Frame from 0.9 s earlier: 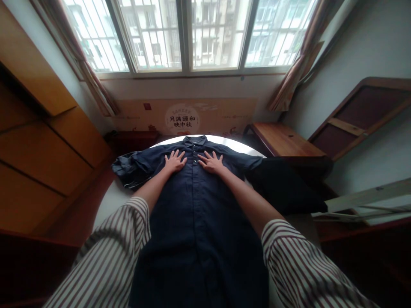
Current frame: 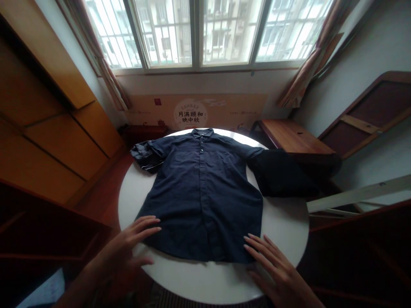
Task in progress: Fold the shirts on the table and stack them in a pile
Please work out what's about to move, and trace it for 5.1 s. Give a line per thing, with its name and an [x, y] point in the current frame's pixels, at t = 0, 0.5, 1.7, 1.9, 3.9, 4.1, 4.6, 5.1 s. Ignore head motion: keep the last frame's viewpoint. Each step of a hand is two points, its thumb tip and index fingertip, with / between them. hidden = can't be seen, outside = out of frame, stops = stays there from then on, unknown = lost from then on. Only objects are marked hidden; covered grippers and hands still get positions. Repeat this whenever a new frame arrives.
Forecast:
left hand: [152, 251]/[162, 230] [145, 235]/[158, 232] [148, 216]/[151, 213] [152, 159]/[152, 160] [195, 160]/[192, 152] stops
right hand: [253, 270]/[243, 247] [258, 246]/[242, 229] [262, 243]/[252, 253] [205, 222]/[201, 225] unknown

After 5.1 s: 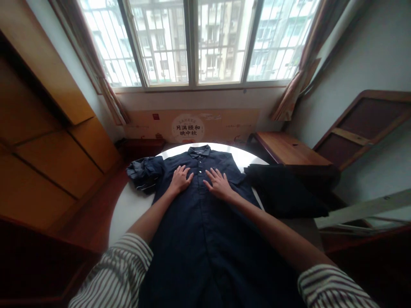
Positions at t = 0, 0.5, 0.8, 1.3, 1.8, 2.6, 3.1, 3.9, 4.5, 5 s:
navy button-up shirt: [203, 214] [202, 220] [202, 221] [200, 220] [201, 220] [202, 215] [202, 215] [206, 230] stops
left hand: [192, 175]/[190, 169] [156, 167]/[142, 160] [163, 162]/[158, 151] [166, 170]/[162, 167] [191, 183]/[187, 175] [170, 159]/[168, 157] [181, 162]/[181, 159] [161, 297]/[173, 270] outside/[134, 307] outside/[128, 302]

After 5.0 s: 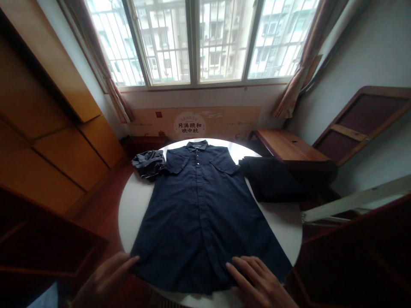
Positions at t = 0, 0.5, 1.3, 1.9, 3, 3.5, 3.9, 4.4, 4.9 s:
navy button-up shirt: [200, 209] [201, 209] [200, 209] [200, 208] [199, 187] [204, 162] [204, 163] [204, 165] [206, 209]
left hand: [119, 272]/[136, 259] [120, 267]/[141, 256] [117, 275]/[136, 262] [116, 277]/[131, 267] [124, 202]/[128, 200] [171, 133]/[167, 139] [181, 147]/[181, 152] [170, 181]/[172, 184] [159, 229]/[161, 228]
right hand: [244, 283]/[228, 269] [233, 288]/[223, 277] [293, 281]/[267, 261] [305, 292]/[281, 272] [307, 210]/[291, 202] [245, 132]/[245, 135] [228, 154]/[228, 150] [237, 182]/[234, 185] [265, 247]/[252, 243]

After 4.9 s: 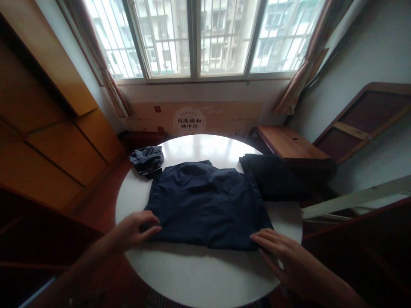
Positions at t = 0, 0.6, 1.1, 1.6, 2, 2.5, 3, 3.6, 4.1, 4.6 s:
navy button-up shirt: [205, 207] [205, 208] [202, 207] [201, 208] [199, 210] [199, 209] [199, 210] [198, 207] [199, 209] [198, 210]
left hand: [157, 227]/[158, 226] [161, 183]/[159, 177] [147, 191]/[143, 185] [149, 213]/[140, 195] [136, 227]/[133, 210] [164, 193]/[169, 188] [176, 192]/[178, 181] [166, 208]/[169, 194] [154, 193]/[152, 193] [166, 182]/[168, 173]
right hand: [265, 246]/[251, 242] [259, 203]/[261, 192] [255, 204]/[262, 190] [266, 228]/[278, 204] [265, 230]/[268, 209] [239, 195]/[238, 189] [215, 182]/[216, 173] [193, 245]/[184, 218] [197, 263]/[188, 235] [212, 213]/[201, 205]

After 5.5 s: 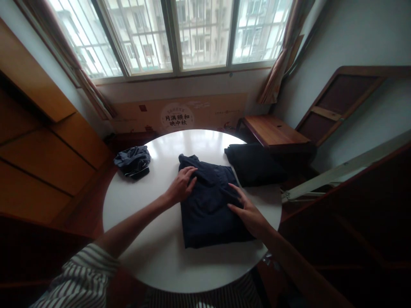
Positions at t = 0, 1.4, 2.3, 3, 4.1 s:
navy button-up shirt: [212, 204] [198, 188] [200, 183] [199, 189] [196, 186]
left hand: [195, 177]/[198, 169] [189, 167]/[188, 162] [215, 218]/[219, 209] [195, 219]/[189, 199] [172, 202]/[184, 202]
right hand: [227, 202]/[229, 183] [214, 177]/[215, 168] [213, 161]/[211, 156] [174, 172]/[171, 163] [222, 226]/[212, 205]

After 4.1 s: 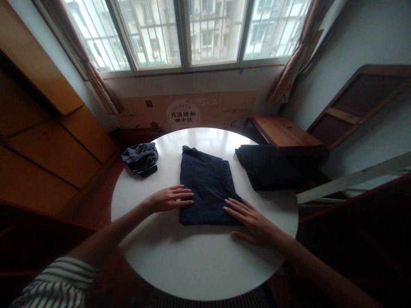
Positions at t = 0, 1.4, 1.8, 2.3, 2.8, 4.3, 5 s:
navy button-up shirt: [207, 187] [202, 172] [202, 172] [204, 172] [200, 172] [191, 197] [190, 199]
left hand: [182, 203]/[194, 204] [183, 173]/[181, 174] [179, 173]/[174, 168] [193, 175]/[197, 166] [190, 174]/[192, 166] [199, 165]/[200, 163] [196, 169]/[198, 165]
right hand: [234, 232]/[224, 208] [219, 173]/[220, 165] [218, 173]/[222, 165] [217, 172]/[221, 165] [202, 186]/[197, 170] [203, 197]/[208, 183] [190, 186]/[194, 184]

